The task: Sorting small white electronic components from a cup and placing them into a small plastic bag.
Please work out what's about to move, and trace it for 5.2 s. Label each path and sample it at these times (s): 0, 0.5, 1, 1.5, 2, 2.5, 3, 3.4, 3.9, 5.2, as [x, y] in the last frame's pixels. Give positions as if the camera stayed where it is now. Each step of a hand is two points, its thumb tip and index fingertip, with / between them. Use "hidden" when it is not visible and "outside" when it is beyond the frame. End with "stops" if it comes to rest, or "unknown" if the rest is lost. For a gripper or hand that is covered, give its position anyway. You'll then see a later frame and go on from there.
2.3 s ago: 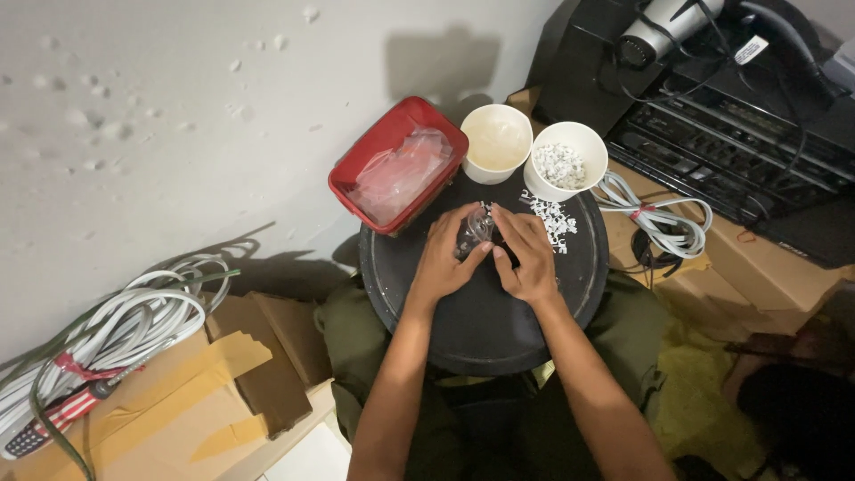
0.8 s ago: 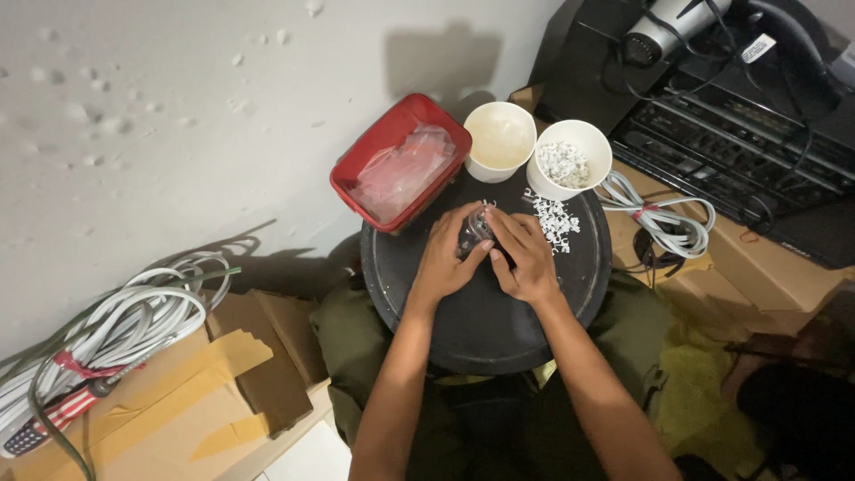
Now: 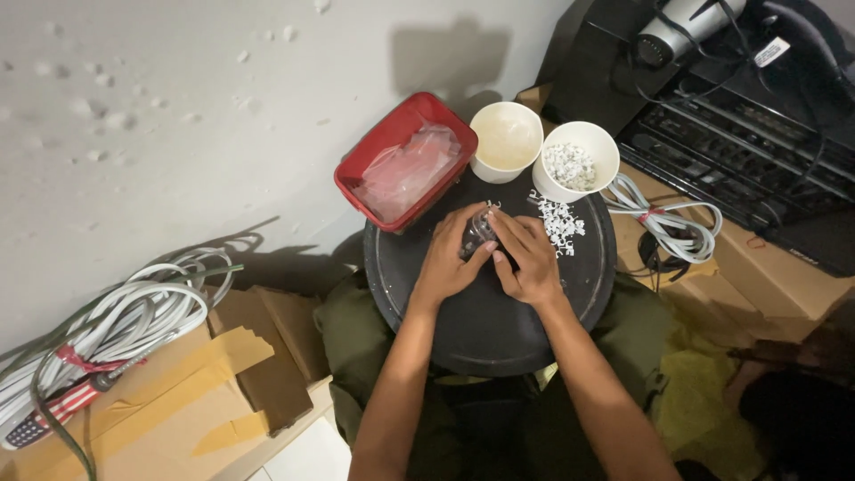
small clear plastic bag: [477, 232] [477, 231] [466, 224] [458, 219] [459, 221] [467, 224] [473, 227] stops
small white clip: hidden hidden [488, 245] [489, 245] [489, 245] [509, 228] [504, 223] hidden hidden hidden
left hand: [495, 245]/[485, 206] [494, 243]/[484, 203] [482, 235]/[472, 200] [457, 227]/[460, 194] [449, 229]/[460, 195] [474, 234]/[471, 198] [482, 237]/[477, 201] [484, 239]/[477, 202] [494, 245]/[476, 202] [492, 243]/[477, 203]
right hand: [496, 249]/[488, 215] [510, 237]/[503, 229] [504, 239]/[498, 231] [490, 248]/[492, 243] [490, 248]/[496, 246] [515, 229]/[517, 226] [518, 228]/[506, 226] [503, 236]/[501, 207] [499, 244]/[514, 199] [488, 259]/[500, 204]

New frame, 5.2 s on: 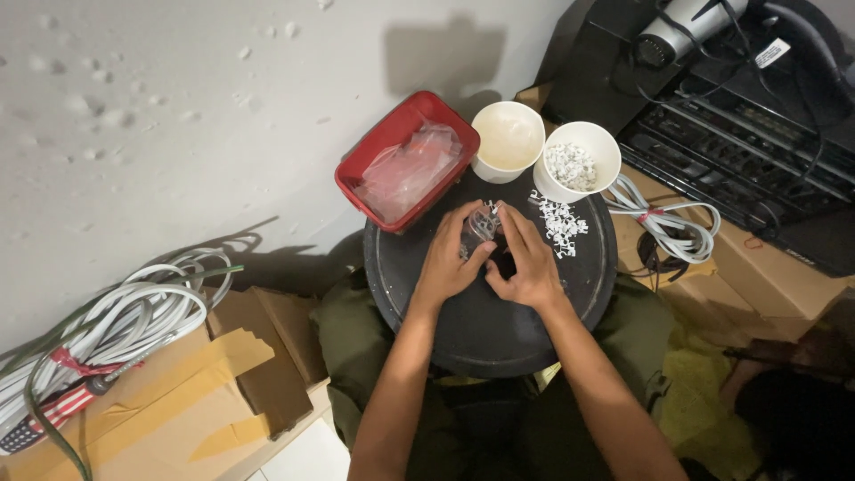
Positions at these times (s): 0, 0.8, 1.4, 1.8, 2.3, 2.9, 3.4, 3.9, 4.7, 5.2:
left hand: [493, 244]/[479, 203] [495, 245]/[480, 202] [493, 245]/[480, 204] [494, 245]/[480, 203] [484, 236]/[473, 201] [479, 234]/[470, 200] [481, 234]/[469, 199] [483, 234]/[471, 200] [492, 239]/[477, 202] [494, 240]/[478, 202]
right hand: [489, 259]/[502, 204] [486, 257]/[500, 205] [485, 255]/[491, 211] [486, 253]/[495, 211] [491, 245]/[504, 206] [492, 237]/[489, 227] [498, 233]/[489, 229] [510, 225]/[495, 216] [512, 233]/[506, 229] [506, 231]/[501, 225]

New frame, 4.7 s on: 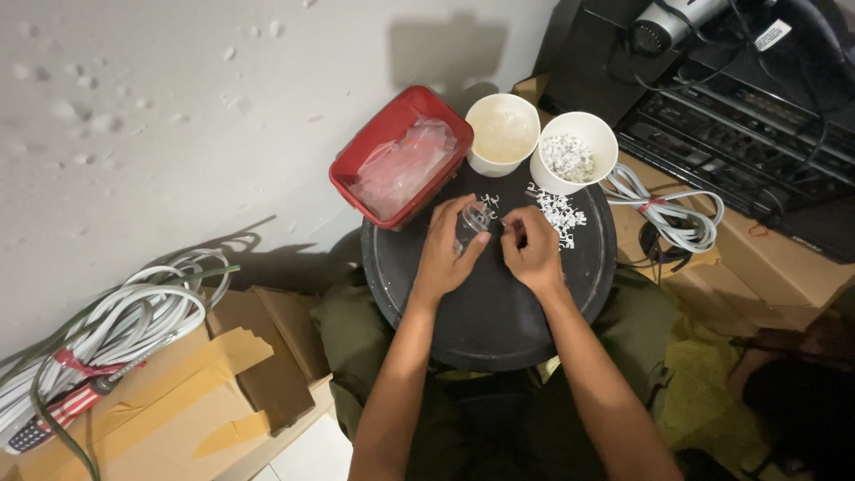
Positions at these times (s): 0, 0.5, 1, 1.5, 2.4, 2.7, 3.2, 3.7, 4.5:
right hand: [511, 228]/[505, 223] [504, 225]/[499, 220] [509, 221]/[493, 217] [503, 222]/[502, 224] [496, 231]/[498, 195] [494, 234]/[495, 199] [495, 235]/[491, 199] [497, 236]/[493, 198] [489, 239]/[488, 201]

